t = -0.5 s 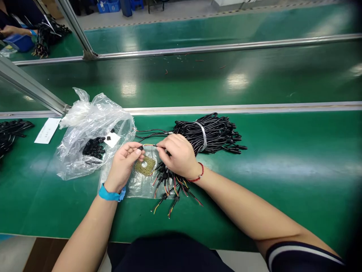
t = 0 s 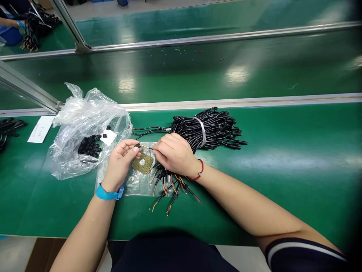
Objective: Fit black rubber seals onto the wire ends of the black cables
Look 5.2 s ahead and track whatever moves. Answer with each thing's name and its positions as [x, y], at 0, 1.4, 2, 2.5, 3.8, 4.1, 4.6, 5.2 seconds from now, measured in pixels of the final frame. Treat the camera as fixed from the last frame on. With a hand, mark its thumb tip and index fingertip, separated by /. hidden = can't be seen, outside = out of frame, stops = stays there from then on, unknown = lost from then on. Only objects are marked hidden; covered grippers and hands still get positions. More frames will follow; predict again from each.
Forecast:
black cable with colored wire ends: [152, 149] [152, 148] [152, 145] [153, 147] [162, 174] hidden hidden hidden
small black rubber seal: [138, 146] [150, 150] [149, 145] [151, 147] hidden hidden hidden hidden
black cable with colored wire ends: hidden hidden hidden hidden [144, 135] [145, 134] [148, 160] [148, 158]
left hand: [139, 148]/[138, 143] [151, 153]/[150, 150] [147, 150]/[146, 144] [152, 150]/[153, 147] [167, 174]/[170, 169] [151, 162]/[154, 159] [107, 141]/[108, 137] [113, 142]/[114, 138]
right hand: [154, 150]/[155, 151] [156, 147]/[155, 152] [154, 146]/[152, 147] [154, 146]/[155, 150] [154, 139]/[149, 135] [149, 129]/[150, 131] [153, 160]/[148, 161] [149, 153]/[152, 154]

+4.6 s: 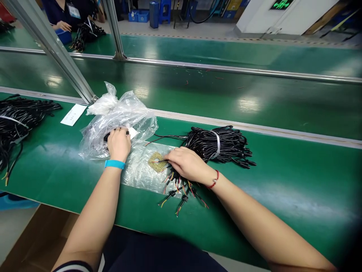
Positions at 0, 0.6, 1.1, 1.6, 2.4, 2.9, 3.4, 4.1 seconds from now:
black cable with colored wire ends: [165, 159] [164, 158] [161, 153] [168, 147] [175, 149] [173, 149] [171, 154] [175, 147]
small black rubber seal: hidden [136, 134] [143, 136] [147, 138] [157, 145] [157, 145] [159, 147] [160, 149]
left hand: [129, 136]/[130, 132] [137, 137]/[139, 134] [143, 138]/[145, 133] [149, 140]/[147, 132] [157, 148]/[161, 140] [157, 148]/[163, 143] [158, 150]/[164, 145] [160, 152]/[164, 146]
right hand: [169, 160]/[163, 160] [165, 154]/[167, 156] [164, 151]/[165, 152] [170, 148]/[169, 150] [177, 147]/[175, 151] [176, 147]/[174, 151] [174, 152]/[173, 155] [181, 146]/[176, 149]

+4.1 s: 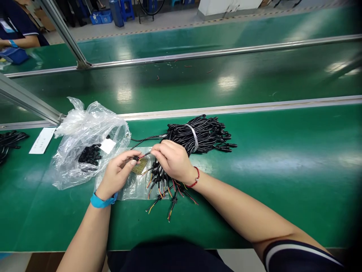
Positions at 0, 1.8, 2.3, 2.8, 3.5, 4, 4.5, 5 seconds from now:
black cable with colored wire ends: [149, 153] hidden hidden hidden [153, 160] stops
small black rubber seal: [136, 158] hidden hidden hidden [149, 162] stops
right hand: [153, 151]/[152, 154] [149, 163]/[153, 165] unknown

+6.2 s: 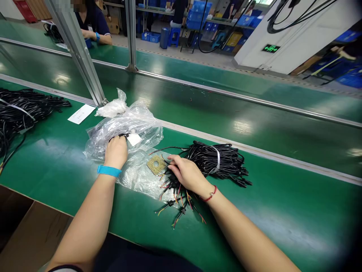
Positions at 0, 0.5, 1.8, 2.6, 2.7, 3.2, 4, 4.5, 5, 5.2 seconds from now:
black cable with colored wire ends: [168, 159] [166, 164] [178, 164] [175, 166] [175, 167] [177, 166] [178, 165] [179, 166] [179, 167] [177, 162]
small black rubber seal: hidden [147, 145] [165, 157] [165, 159] [165, 159] [174, 166] [174, 164] [176, 165] [177, 167] [175, 162]
left hand: [124, 146]/[126, 144] [147, 148]/[151, 145] [165, 159]/[167, 157] [166, 159]/[169, 158] [165, 159]/[169, 158] [173, 166]/[172, 164] [171, 165]/[173, 162] [175, 168]/[176, 166] [176, 168]/[177, 169] [174, 164]/[175, 163]
right hand: [169, 166]/[165, 161] [168, 164]/[169, 168] [183, 165]/[178, 167] [180, 167]/[176, 169] [179, 168]/[176, 169] [181, 167]/[178, 168] [180, 166]/[175, 166] [183, 165]/[179, 169] [181, 165]/[179, 172] [180, 164]/[176, 164]

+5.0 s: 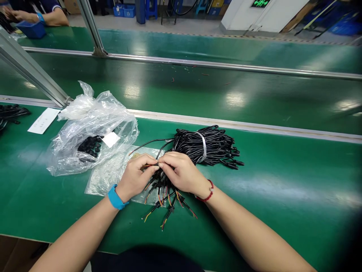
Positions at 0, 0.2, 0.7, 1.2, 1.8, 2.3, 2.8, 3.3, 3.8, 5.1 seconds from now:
black cable with colored wire ends: [158, 165] [155, 159] [157, 162] [156, 160] [155, 163] [158, 177] hidden hidden hidden hidden
black cable with colored wire ends: hidden hidden hidden hidden hidden [138, 146] [140, 151] [144, 156] [145, 159] [153, 153]
small black rubber seal: hidden hidden hidden hidden hidden hidden hidden hidden [115, 142] [137, 152]
left hand: [156, 166]/[157, 166] [152, 163]/[153, 160] [155, 164]/[155, 164] [152, 162]/[151, 161] [153, 164]/[153, 167] [156, 179]/[158, 175] [97, 146]/[100, 141] [98, 147]/[100, 143] [116, 147]/[119, 140] [140, 154]/[143, 148]
right hand: [160, 162]/[159, 170] [158, 161]/[155, 162] [161, 160]/[156, 165] [158, 161]/[153, 160] [159, 164]/[157, 168] [140, 144]/[141, 146] [143, 148]/[143, 149] [150, 157]/[146, 157] [146, 156]/[150, 158] [156, 156]/[156, 157]

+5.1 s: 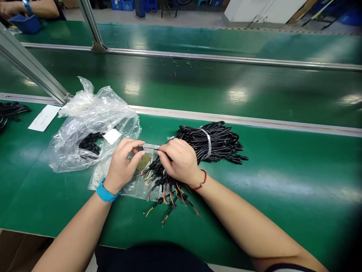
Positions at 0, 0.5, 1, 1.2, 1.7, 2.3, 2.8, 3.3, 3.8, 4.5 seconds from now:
small black rubber seal: [140, 148] [140, 148] [142, 149] [142, 149] [142, 150] [152, 155] [149, 152] [151, 155] stops
left hand: [142, 151]/[145, 144] [142, 151]/[146, 145] [143, 152]/[148, 146] [144, 153]/[149, 147] [145, 154]/[149, 148] [149, 153]/[149, 151] [149, 155]/[146, 150] [152, 158]/[150, 155] [152, 159]/[151, 156] [156, 159]/[153, 156]
right hand: [159, 152]/[158, 153] [157, 156]/[157, 156] [158, 154]/[158, 153] [158, 153]/[158, 153] [158, 154]/[158, 154] [159, 156]/[155, 154] [158, 155]/[157, 156] [159, 156]/[158, 161] stops

